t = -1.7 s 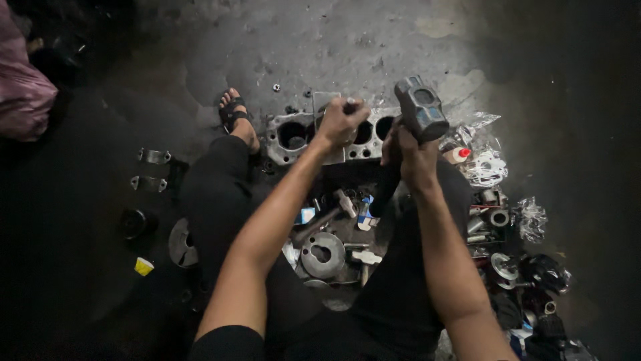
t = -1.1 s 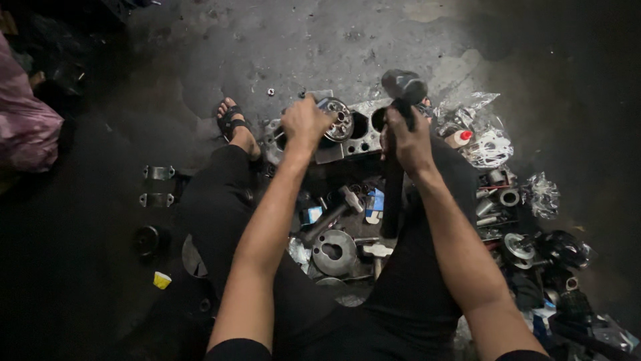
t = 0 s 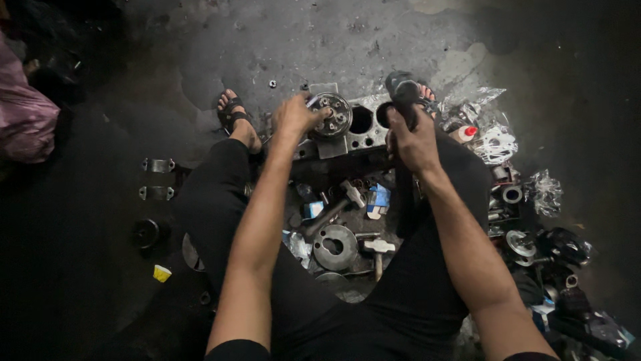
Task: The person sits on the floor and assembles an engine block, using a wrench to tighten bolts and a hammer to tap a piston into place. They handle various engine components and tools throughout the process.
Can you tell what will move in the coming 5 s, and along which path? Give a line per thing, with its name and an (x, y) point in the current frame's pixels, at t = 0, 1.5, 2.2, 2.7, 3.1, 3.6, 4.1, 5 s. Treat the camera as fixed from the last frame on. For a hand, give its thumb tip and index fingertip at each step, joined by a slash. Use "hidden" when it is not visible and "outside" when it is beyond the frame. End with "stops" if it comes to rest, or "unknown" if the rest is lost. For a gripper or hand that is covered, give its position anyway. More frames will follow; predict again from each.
long-handled sledgehammer: (405, 120) (400, 119) (441, 138) (363, 122) (444, 96) (381, 124) (372, 130) (358, 123)
steel punch: (311, 102) (323, 95) (342, 105) (340, 105) (339, 104) (340, 108) (337, 107) (335, 106)
left hand: (332, 114)/(310, 97) (345, 95)/(334, 107) (357, 109)/(347, 112) (353, 107)/(345, 112) (350, 109)/(339, 114) (353, 113)/(343, 118) (349, 115)/(345, 116) (344, 112)/(343, 112)
right hand: (389, 111)/(391, 118) (387, 111)/(386, 122) (414, 143)/(409, 138) (353, 121)/(346, 126) (436, 101)/(407, 95) (377, 125)/(368, 127) (363, 126)/(354, 132) (351, 112)/(344, 125)

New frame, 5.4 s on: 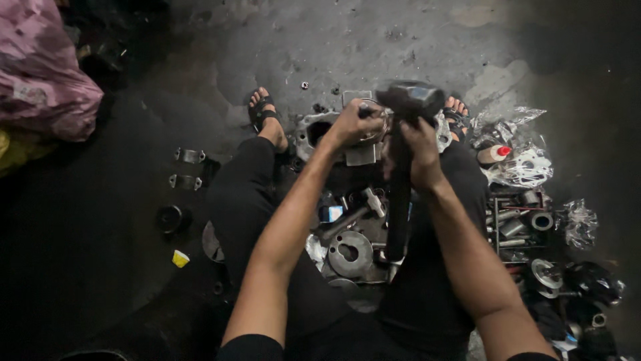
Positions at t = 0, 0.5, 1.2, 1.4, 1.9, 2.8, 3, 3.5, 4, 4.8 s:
long-handled sledgehammer: (404, 135) (435, 140) (386, 182) (387, 177) (401, 172) (433, 167) (427, 167) (424, 165) stops
steel punch: (365, 111) (368, 117) (361, 103) (363, 103) (361, 91) (345, 99) (345, 101) (347, 108) (353, 107) (363, 106)
left hand: (382, 124)/(375, 126) (382, 124)/(370, 129) (375, 110)/(374, 120) (379, 112)/(372, 120) (364, 100)/(360, 87) (367, 120)/(346, 100) (366, 117)/(339, 110) (364, 119)/(345, 105) (365, 116)/(340, 107) (388, 113)/(372, 121)
right hand: (403, 125)/(391, 130) (433, 131)/(426, 135) (380, 168)/(380, 168) (378, 168)/(381, 171) (394, 155)/(393, 162) (438, 140)/(429, 147) (431, 142)/(420, 146) (428, 139)/(416, 144) (425, 141)/(414, 148) (421, 142)/(407, 146)

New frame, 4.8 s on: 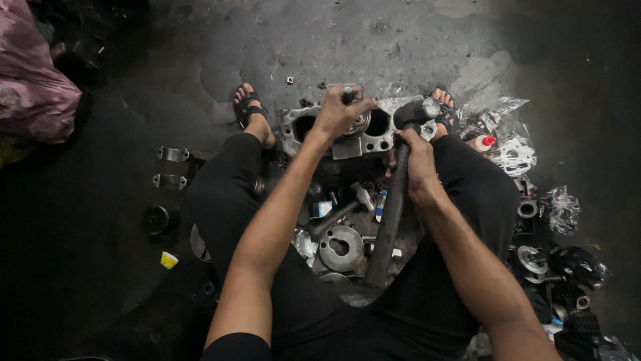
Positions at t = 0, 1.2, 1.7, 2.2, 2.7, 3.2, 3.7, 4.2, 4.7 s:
long-handled sledgehammer: (404, 155) (557, 174) (532, 152) (508, 93) (536, 149) (416, 126) (395, 131) (414, 136) (379, 162)
steel punch: (348, 95) (354, 101) (359, 106) (361, 112) (361, 109) (359, 111) (359, 108) (346, 100) (332, 93)
left hand: (372, 102)/(357, 111) (370, 109)/(360, 114) (374, 117)/(364, 121) (375, 123)/(365, 123) (374, 119)/(362, 122) (372, 120)/(365, 121) (371, 118)/(364, 121) (360, 102)/(357, 113) (349, 94)/(347, 102)
right hand: (405, 131)/(392, 135) (575, 185)/(578, 154) (502, 170)/(509, 131) (414, 122)/(409, 119) (456, 151)/(453, 122) (404, 152)/(398, 129) (387, 143)/(382, 133) (407, 146)/(402, 138) (366, 163)/(369, 155)

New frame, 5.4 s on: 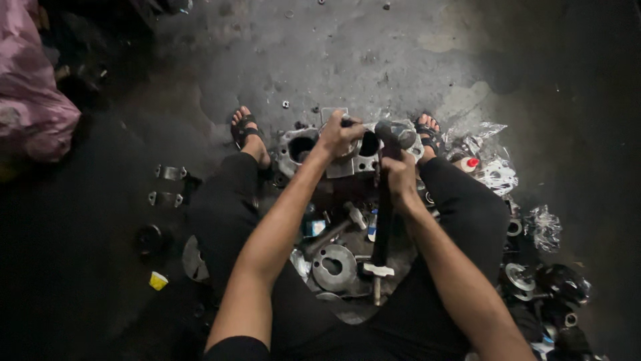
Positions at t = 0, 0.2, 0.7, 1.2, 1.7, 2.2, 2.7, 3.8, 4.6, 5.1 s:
long-handled sledgehammer: (389, 165) (385, 174) (367, 183) (366, 184) (383, 172) (372, 183) (389, 172) (395, 167) stops
steel punch: (348, 122) (341, 119) (339, 117) (346, 122) (310, 108) hidden hidden hidden hidden hidden
round metal clutch housing: (342, 138) (342, 138) (342, 138) (342, 138) (342, 138) (339, 136) (340, 137) (345, 134) (330, 77) (319, 55)
left hand: (363, 128)/(357, 138) (357, 124)/(359, 132) (355, 122)/(351, 128) (359, 130)/(361, 135) (323, 118)/(309, 115) (327, 134)/(309, 126) (337, 135)/(313, 128) (349, 145)/(332, 107) (283, 60)/(326, 50) (272, 51)/(310, 30)
right hand: (384, 161)/(379, 161) (374, 168)/(372, 165) (361, 172)/(361, 172) (354, 172)/(358, 166) (381, 152)/(379, 156) (369, 166)/(367, 171) (393, 150)/(388, 155) (462, 123)/(450, 138) (590, 213)/(586, 199) (371, 142)/(370, 129)

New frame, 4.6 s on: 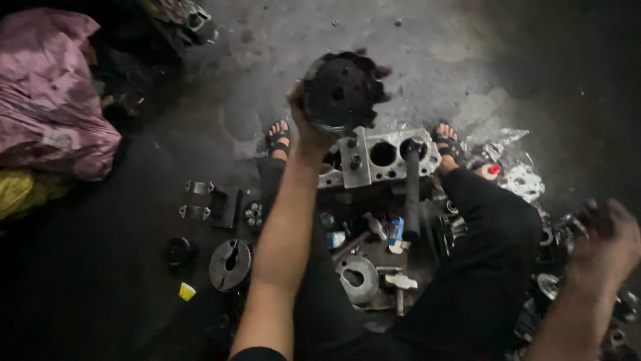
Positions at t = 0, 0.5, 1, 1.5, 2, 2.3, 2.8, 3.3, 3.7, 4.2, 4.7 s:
round metal clutch housing: (342, 92) (330, 72) (214, 138) hidden hidden hidden hidden hidden hidden hidden hidden
piston with connecting rod: hidden hidden hidden hidden hidden hidden hidden hidden (192, 189) (157, 292) (314, 161)
left hand: (299, 79)/(338, 68) (289, 72)/(322, 51) (241, 140)/(197, 130) (277, 215)/(251, 200) (292, 219)/(282, 208) (291, 196)/(290, 192) (238, 199)/(234, 196) (211, 194)/(188, 172) (211, 199)/(197, 170) (190, 287)/(150, 274) (329, 172)/(315, 144)
right hand: (616, 215)/(611, 201) (384, 151)/(383, 139) (366, 175)/(362, 162) (373, 189)/(371, 172) (414, 187)/(415, 178) (491, 211)/(499, 201) (484, 194)/(490, 186) (469, 171)/(472, 163) (462, 167)/(462, 161) (445, 146)/(442, 142) (325, 182)/(328, 159)

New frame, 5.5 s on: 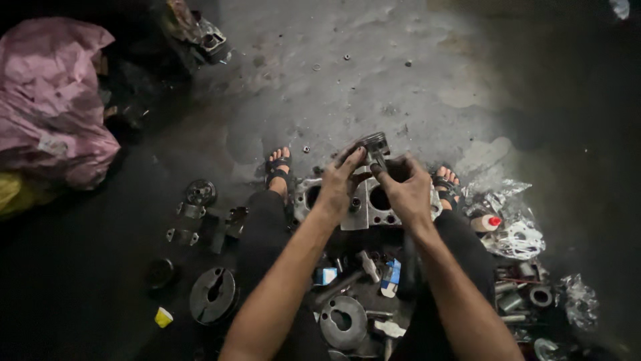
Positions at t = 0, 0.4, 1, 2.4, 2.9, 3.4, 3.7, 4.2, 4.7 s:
long-handled sledgehammer: (411, 241) (411, 241) (411, 241) (411, 241) (411, 241) (411, 241) (432, 213) (447, 187) (473, 192)
rectangular metal plate: (356, 206) (356, 206) (353, 191) (278, 312) (241, 346) (240, 344) (240, 344) (240, 344) hidden
piston with connecting rod: (376, 149) (377, 162) (312, 152) hidden hidden hidden (357, 137) (351, 144) (367, 153)
left hand: (356, 152)/(365, 144) (348, 157)/(379, 158) (290, 142)/(309, 142) unknown
right hand: (377, 168)/(383, 165) (386, 172)/(372, 180) (346, 193)/(357, 188) (358, 301)/(359, 287) (351, 312)/(348, 293) (369, 270)/(355, 246) (447, 254)/(433, 216) (500, 204)/(495, 178) (415, 170)/(423, 152)

